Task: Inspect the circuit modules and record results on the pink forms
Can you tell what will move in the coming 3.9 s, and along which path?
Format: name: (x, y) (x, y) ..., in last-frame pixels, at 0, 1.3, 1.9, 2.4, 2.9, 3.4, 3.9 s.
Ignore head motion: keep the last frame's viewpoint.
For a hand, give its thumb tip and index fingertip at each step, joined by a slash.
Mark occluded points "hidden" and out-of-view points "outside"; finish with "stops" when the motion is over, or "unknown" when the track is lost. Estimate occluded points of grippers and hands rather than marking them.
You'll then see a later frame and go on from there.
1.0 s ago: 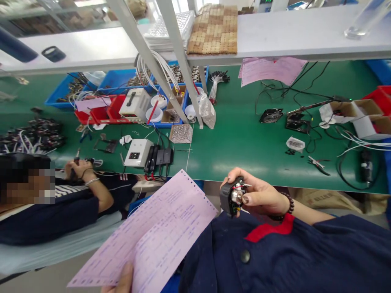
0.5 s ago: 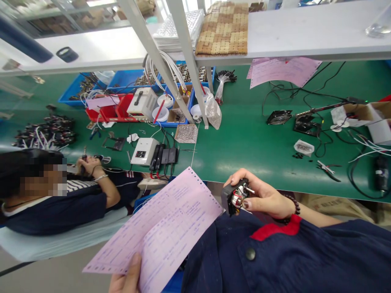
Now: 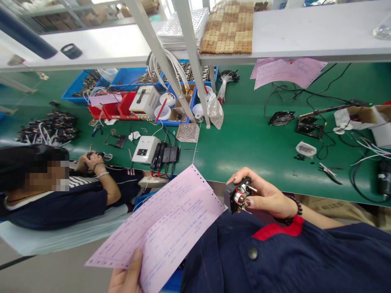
black circuit module: (238, 195) (234, 225) (234, 226) (233, 228) stops
pink perforated form: (147, 215) (156, 212) (153, 219) (145, 224) (142, 225) (136, 229) (132, 230)
pink perforated form: (178, 236) (180, 246) (181, 250) (181, 249) (180, 251) (177, 253) (177, 252)
left hand: (145, 249)/(142, 239) (116, 282)/(116, 261) outside/(113, 272) outside/(108, 275) outside/(107, 274) stops
right hand: (247, 203)/(236, 185) (234, 226)/(228, 210) (233, 225)/(228, 210) (236, 228)/(228, 210) (237, 232)/(227, 208) (236, 233)/(225, 210) (236, 234)/(225, 211)

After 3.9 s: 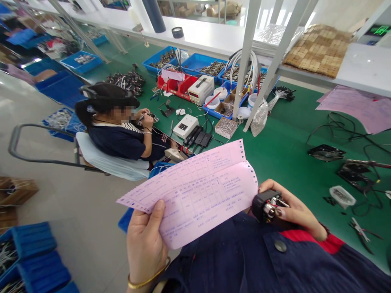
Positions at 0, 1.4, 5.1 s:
black circuit module: (267, 207) (267, 207) (331, 195)
pink perforated form: (182, 171) (183, 168) (229, 189)
pink perforated form: (208, 205) (208, 203) (313, 187)
right hand: (278, 210)/(261, 194) (279, 211)/(261, 193) (277, 198)/(252, 195)

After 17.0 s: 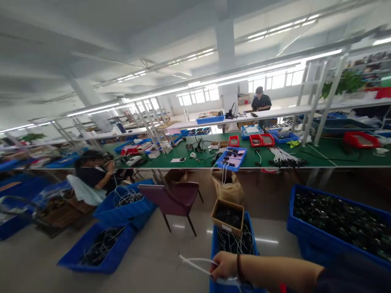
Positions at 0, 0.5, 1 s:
white cables: (200, 265) (197, 210) (190, 180)
right hand: (209, 277)/(212, 276) (195, 220)/(197, 222) (189, 185)/(190, 187)

